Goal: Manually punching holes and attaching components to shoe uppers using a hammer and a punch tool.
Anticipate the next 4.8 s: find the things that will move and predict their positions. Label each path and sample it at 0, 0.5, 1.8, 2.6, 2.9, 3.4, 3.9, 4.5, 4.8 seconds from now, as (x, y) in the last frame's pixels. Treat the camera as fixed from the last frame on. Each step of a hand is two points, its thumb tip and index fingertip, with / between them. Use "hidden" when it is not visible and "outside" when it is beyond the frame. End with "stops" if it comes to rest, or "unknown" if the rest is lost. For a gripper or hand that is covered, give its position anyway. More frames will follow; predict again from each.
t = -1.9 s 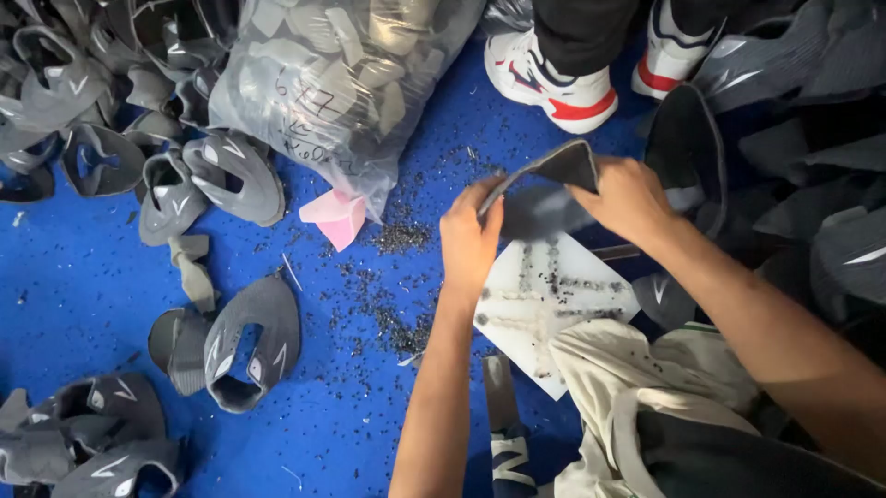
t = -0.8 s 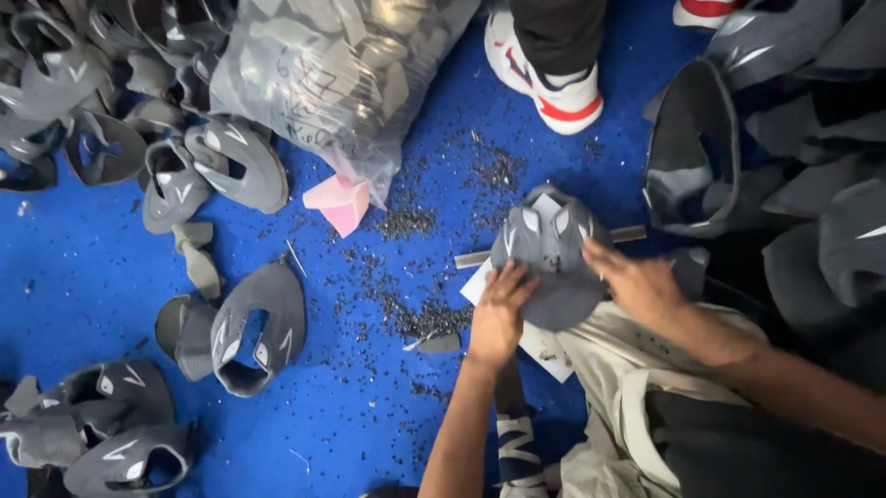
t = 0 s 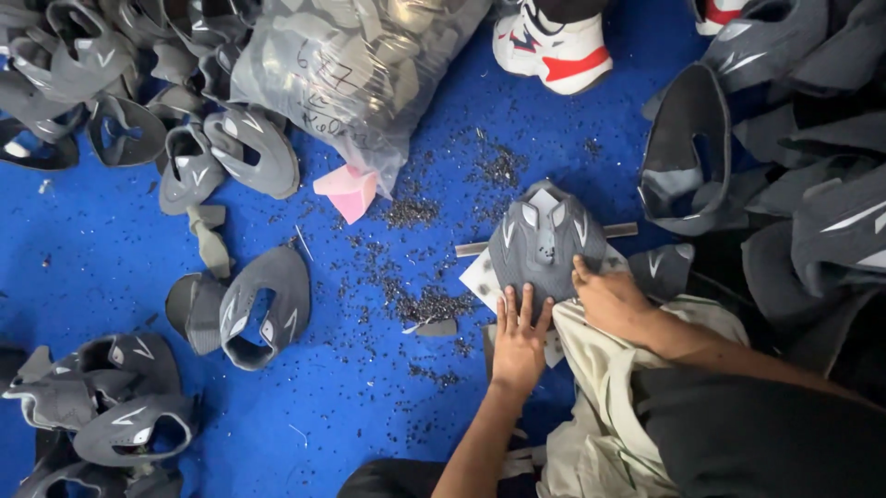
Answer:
flat metal hammer bar with wrapped handle: (498, 380) (507, 385) (526, 292) (510, 269) (538, 270) (543, 261) (480, 282) (483, 311) (418, 401)
thin metal hole punch: hidden (582, 225) (563, 214) (559, 217) (559, 210) (558, 200) (557, 188) (529, 238) (530, 233)
left hand: (538, 331)/(548, 296) (536, 428)/(487, 385) (542, 362)/(522, 352) (546, 342)/(517, 322) (555, 343)/(526, 328) (554, 328)/(522, 316) (544, 314)/(519, 312) (521, 374)/(500, 371) (525, 384)/(466, 364)
right hand: (592, 303)/(577, 276) (573, 231)/(564, 222) (560, 208)/(554, 214) (551, 215)/(543, 221) (558, 237)/(547, 227) (552, 228)/(542, 218) (554, 188)/(547, 195) (521, 239)/(515, 243) (525, 239)/(520, 241)

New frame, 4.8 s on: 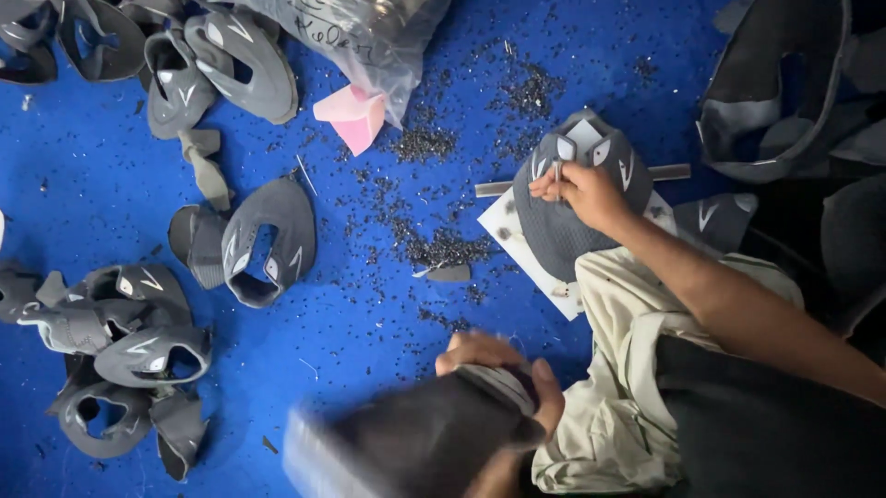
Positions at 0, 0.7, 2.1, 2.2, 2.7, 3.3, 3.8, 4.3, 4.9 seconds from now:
flat metal hammer bar with wrapped handle: (415, 436) (510, 306) (526, 367) (523, 366) (525, 364) (526, 355) (525, 352) (480, 319) (483, 281)
thin metal hole punch: (558, 176) (555, 175) (585, 286) (582, 285) (581, 308) (578, 215) (564, 152) (562, 165) (570, 143)
left hand: (544, 359)/(478, 334) (546, 290)/(514, 279) (552, 409)/(502, 386) (550, 412)/(501, 388) (550, 410)/(505, 390) (551, 401)/(506, 379) (547, 401)/(503, 382) (556, 357)/(506, 329) (549, 314)/(511, 295)
right hand: (552, 183)/(545, 185) (554, 181)/(543, 179) (576, 284)/(573, 296) (576, 280)/(574, 294) (585, 322)/(585, 328) (566, 215)/(561, 219) (556, 155)/(549, 157) (553, 174)/(545, 165) (561, 147)/(560, 148)

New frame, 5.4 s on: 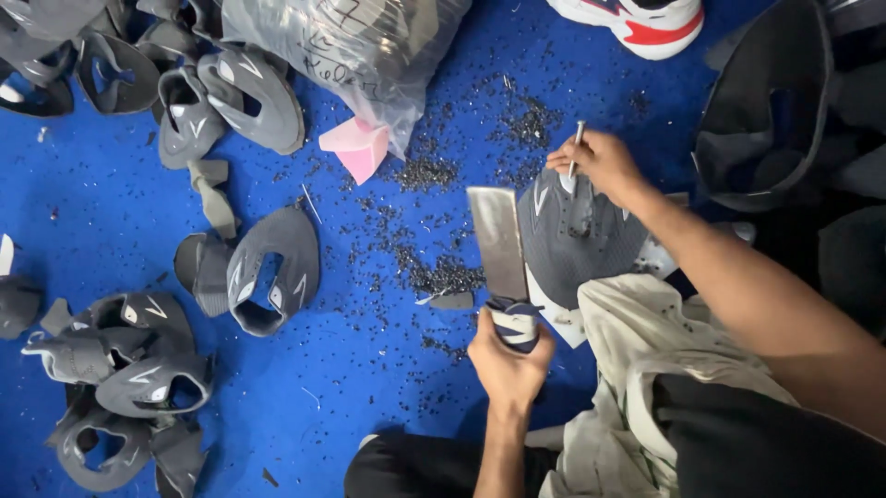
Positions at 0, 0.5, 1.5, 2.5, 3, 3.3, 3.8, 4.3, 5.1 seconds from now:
grey shoe upper: (764, 108) (764, 108) (768, 111) (580, 214) (574, 227) stops
flat metal hammer bar with wrapped handle: (504, 274) (533, 261) (541, 418) (541, 418) (541, 418) (541, 418) (541, 418) (534, 366) (571, 431)
thin metal hole punch: (576, 148) (584, 157) hidden hidden hidden hidden (640, 209) (585, 207) (584, 241)
left hand: (542, 322)/(518, 317) (550, 327)/(523, 311) (434, 303)/(438, 304) (547, 229)/(562, 207) (545, 286)/(573, 254) (552, 298)/(574, 264) (568, 318)/(576, 280) (542, 416)/(500, 368) (567, 355)/(547, 351)
right hand: (566, 143)/(564, 154) (570, 158)/(561, 163) (768, 145)/(847, 96) (648, 223)/(613, 180) (641, 277)/(603, 237) (638, 278)/(598, 247) (623, 214)/(612, 206) (576, 212)/(572, 214) (579, 244)/(565, 235)

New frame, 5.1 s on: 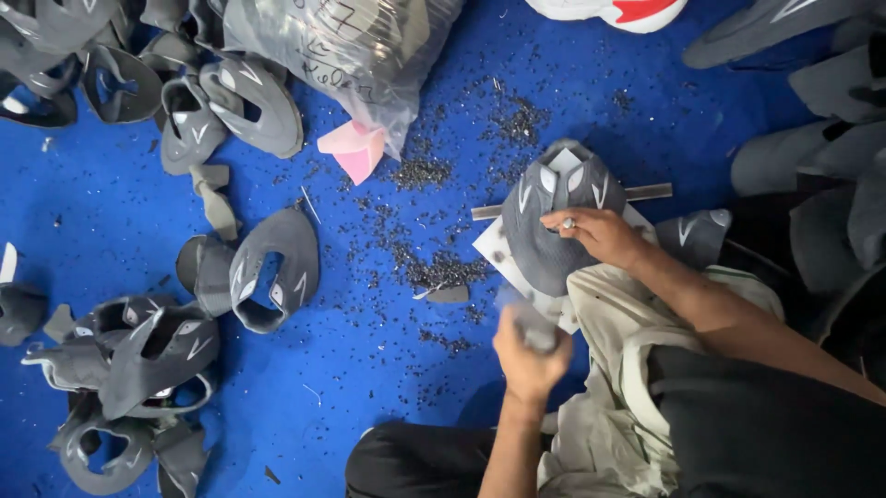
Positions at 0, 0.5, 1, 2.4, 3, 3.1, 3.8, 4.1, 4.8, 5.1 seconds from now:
flat metal hammer bar with wrapped handle: (526, 318) (500, 414) (506, 382) (443, 325) (467, 289) (509, 319) (502, 326) (516, 268) (514, 266) (476, 263)
thin metal hole punch: (568, 224) (569, 254) (581, 194) (568, 173) (575, 167) (572, 176) (570, 154) (600, 133) (535, 223) (545, 178)
left hand: (551, 327)/(532, 323) (513, 404)/(528, 406) (515, 391)/(527, 392) (548, 320)/(502, 305) (551, 309)/(519, 306) (555, 293)/(527, 286) (550, 269)/(525, 264) (543, 334)/(521, 325) (537, 316)/(509, 300) (528, 322)/(498, 322)
right hand: (563, 227)/(550, 218) (569, 242)/(561, 253) (571, 195)/(566, 201) (561, 178)/(552, 179) (568, 166)/(562, 172) (568, 186)/(561, 186) (567, 163)/(561, 158) (595, 128)/(589, 132) (537, 220)/(526, 211) (540, 176)/(534, 182)

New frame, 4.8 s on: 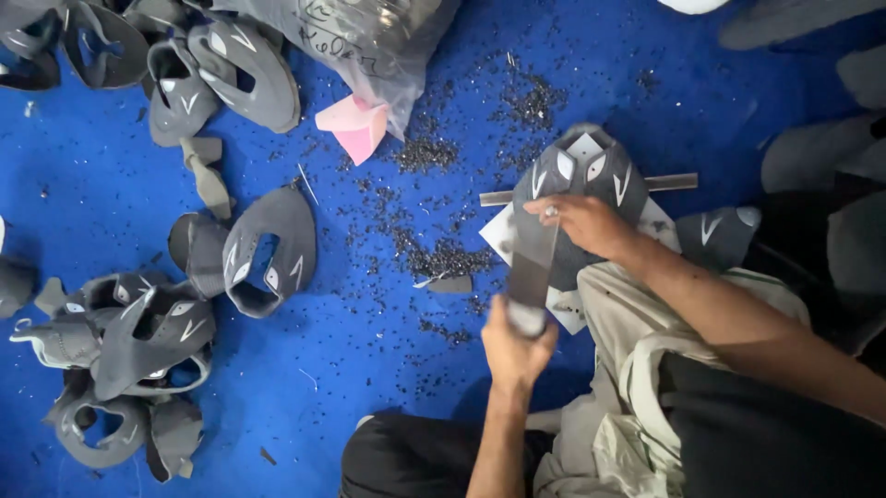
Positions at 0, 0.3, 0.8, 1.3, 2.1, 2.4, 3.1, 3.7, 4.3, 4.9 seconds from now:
grey shoe upper: (579, 205) (579, 205) (579, 205) (579, 205) (579, 205) (579, 205) (469, 88) (55, 321) stops
grey shoe upper: (789, 15) (789, 15) (789, 15) (789, 15) (789, 15) (789, 15) (789, 15) (542, 227) (613, 37) (580, 193)
flat metal hammer bar with wrapped handle: (530, 270) (488, 274) (491, 255) (499, 254) (435, 298) (529, 238) (520, 303) (513, 358) stops
thin metal hole punch: (550, 213) (563, 163) (564, 153) (573, 139) (575, 127) (578, 139) hidden hidden hidden hidden
left hand: (549, 316)/(519, 297) (541, 326)/(507, 324) (540, 307)/(508, 303) (542, 307)/(518, 299) (547, 313)/(505, 305) (551, 308)/(521, 292) (443, 171)/(427, 174) (513, 244)/(494, 222) (545, 53)/(538, 30) (540, 257)/(571, 229)
right hand: (552, 210)/(541, 200) (557, 162)/(551, 168) (559, 145)/(554, 154) (565, 130)/(563, 138) (565, 121)/(563, 132) (573, 138)/(567, 138) (732, 66)/(741, 65) (610, 247)/(590, 245) (648, 36)/outside (638, 234)/(611, 195)

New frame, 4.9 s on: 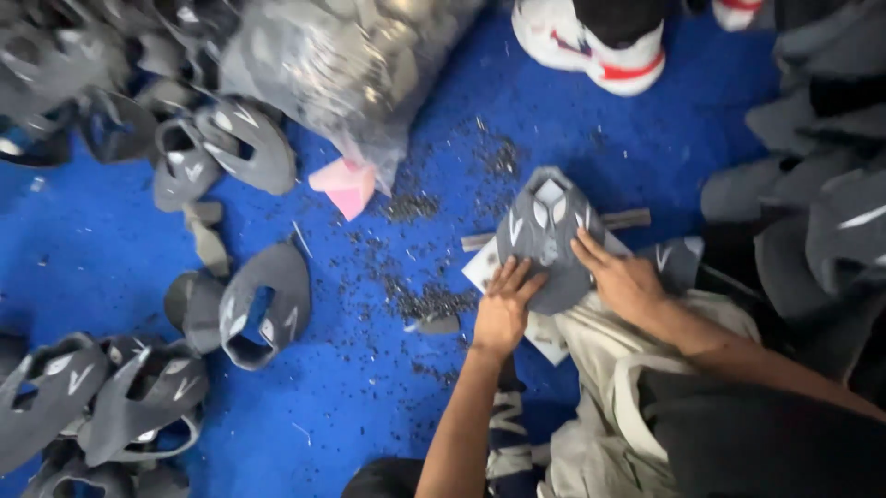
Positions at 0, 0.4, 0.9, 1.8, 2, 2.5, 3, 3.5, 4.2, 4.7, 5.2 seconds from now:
flat metal hammer bar with wrapped handle: (508, 415) (508, 415) (508, 415) (471, 343) (520, 344) (473, 330) (517, 302) (530, 295) (512, 289) (536, 263) (475, 342)
thin metal hole punch: hidden hidden (604, 223) (553, 249) (556, 255) (561, 217) (569, 203) (567, 205) (565, 181) (548, 205) (532, 229)
left hand: (520, 300)/(544, 274) (534, 320)/(549, 282) (531, 372)/(507, 332) (545, 398)/(481, 350) (555, 346)/(532, 332) (546, 370)/(506, 364) (549, 350)/(526, 341) (557, 345)/(531, 333) (544, 338)/(524, 330) (558, 322)/(528, 311) (525, 379)/(497, 381)
right hand: (605, 276)/(577, 242) (602, 281)/(567, 251) (593, 226)/(583, 217) (554, 251)/(538, 249) (554, 256)/(541, 250) (555, 224)/(552, 231) (567, 201)/(560, 208) (553, 214)/(554, 222) (564, 170)/(558, 180) (561, 208)/(552, 193) (525, 232)/(520, 235)

